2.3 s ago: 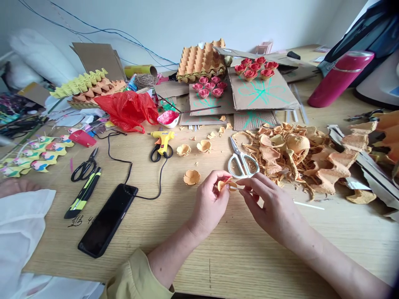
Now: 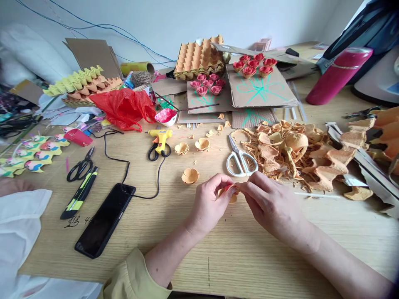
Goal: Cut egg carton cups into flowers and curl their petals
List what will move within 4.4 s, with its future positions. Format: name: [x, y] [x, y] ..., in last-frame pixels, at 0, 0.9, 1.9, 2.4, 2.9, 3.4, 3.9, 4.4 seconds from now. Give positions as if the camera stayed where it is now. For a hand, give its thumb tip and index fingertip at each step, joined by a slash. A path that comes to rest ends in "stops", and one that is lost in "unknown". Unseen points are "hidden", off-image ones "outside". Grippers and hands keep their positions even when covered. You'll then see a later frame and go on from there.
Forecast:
left hand: [238, 187]/[235, 189] [236, 186]/[236, 188] [236, 188]/[235, 188] [237, 185]/[234, 187] [235, 187]/[234, 188] [235, 188]/[234, 187] [232, 187]/[235, 185] [234, 188]/[236, 181]

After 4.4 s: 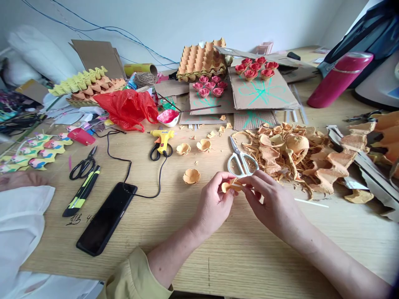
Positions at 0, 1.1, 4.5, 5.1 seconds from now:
thin white stick: [300, 200] [299, 199] [300, 205] [274, 196]
orange egg carton flower: [229, 187] [228, 190] [227, 195] [214, 194]
right hand: [244, 187]/[237, 187] [245, 189]/[235, 189] [241, 193]/[233, 191] [222, 191]/[217, 192]

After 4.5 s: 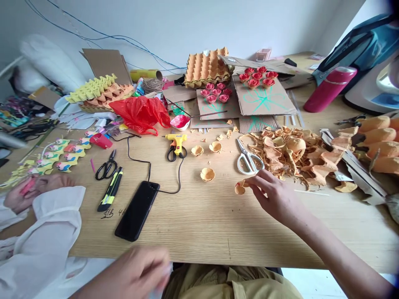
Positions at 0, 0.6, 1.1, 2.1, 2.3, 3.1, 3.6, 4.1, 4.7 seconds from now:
thin white stick: [300, 192] [280, 187] [277, 185] stops
orange egg carton flower: [241, 188] [230, 188] [227, 187] stops
right hand: [253, 185]/[246, 185] [236, 185]/[232, 186] [238, 185]/[231, 185] [238, 186]/[233, 186] [237, 186]/[232, 186] stops

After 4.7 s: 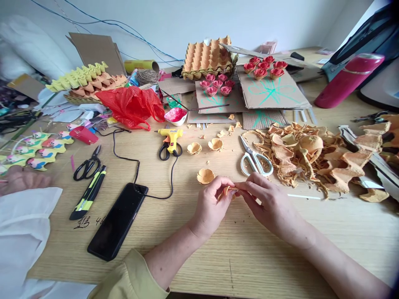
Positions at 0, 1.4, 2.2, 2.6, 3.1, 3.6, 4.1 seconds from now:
thin white stick: [294, 195] [294, 196] [292, 195] [293, 195] [295, 194] [294, 202] [296, 203]
left hand: [236, 190]/[234, 190] [235, 189]/[233, 189] [233, 191]/[232, 189] [235, 192]/[233, 191] [230, 191]/[233, 186] [234, 191]/[234, 185] [231, 193]/[233, 182]

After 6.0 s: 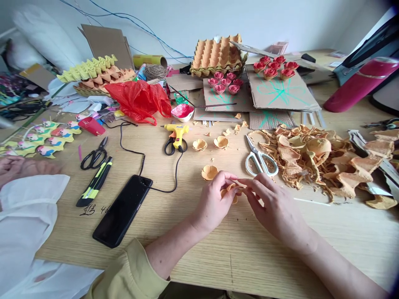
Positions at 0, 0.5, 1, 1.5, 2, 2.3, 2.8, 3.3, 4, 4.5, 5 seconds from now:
thin white stick: [299, 199] [304, 198] [302, 198] [301, 197] [300, 199] [299, 198] [301, 200] [309, 200] [300, 196] stops
orange egg carton flower: [230, 192] [231, 191] [231, 191] [232, 190] [232, 189] [229, 191] [233, 190] [239, 190] [209, 171] stops
left hand: [238, 188]/[238, 183] [239, 189]/[239, 191] [241, 188]/[239, 189] [241, 187]/[238, 187] [241, 188]/[238, 189] [239, 190]/[238, 189] [240, 187]/[237, 187] [240, 196]/[242, 184] [204, 168]/[208, 169] [205, 167]/[209, 164] [195, 151]/[199, 148]
right hand: [245, 190]/[237, 186] [246, 192]/[238, 189] [245, 190]/[237, 187] [247, 189]/[238, 185] [247, 190]/[238, 186] [246, 190]/[238, 188] [247, 190]/[239, 186] [253, 188]/[247, 187] [251, 191]/[242, 190] [248, 194]/[239, 193] [248, 195]/[240, 194]

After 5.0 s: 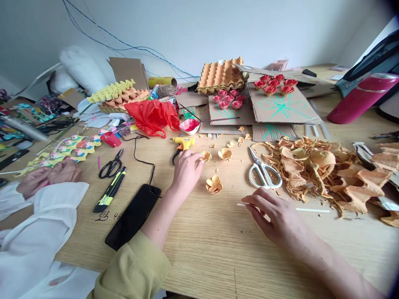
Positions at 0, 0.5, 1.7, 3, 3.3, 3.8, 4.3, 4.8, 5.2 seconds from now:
thin white stick: [301, 209] [301, 210] [300, 209] [311, 208] [307, 208] [306, 208] [309, 209] [314, 216] [314, 215]
orange egg carton flower: [214, 182] [214, 182] [195, 175] stops
orange egg carton flower: [214, 188] [214, 188] [196, 179] stops
orange egg carton flower: [206, 156] [206, 156] [206, 156] [227, 183] [226, 182] [227, 182] [227, 179] [244, 197] [245, 197]
left hand: [201, 162]/[204, 160] [202, 161]/[204, 163] [201, 178]/[201, 164] [231, 192]/[230, 174] [228, 190]/[229, 176] [230, 190]/[231, 176] [231, 187]/[232, 175] [247, 205]/[254, 189] [248, 203]/[252, 194]
right hand: [251, 207]/[243, 206] [250, 207]/[244, 208] [251, 206]/[244, 208] [256, 202]/[248, 204] [255, 203]/[247, 203] [255, 203]/[247, 203] [257, 200]/[248, 200] [257, 195]/[250, 193] [255, 197]/[249, 195]

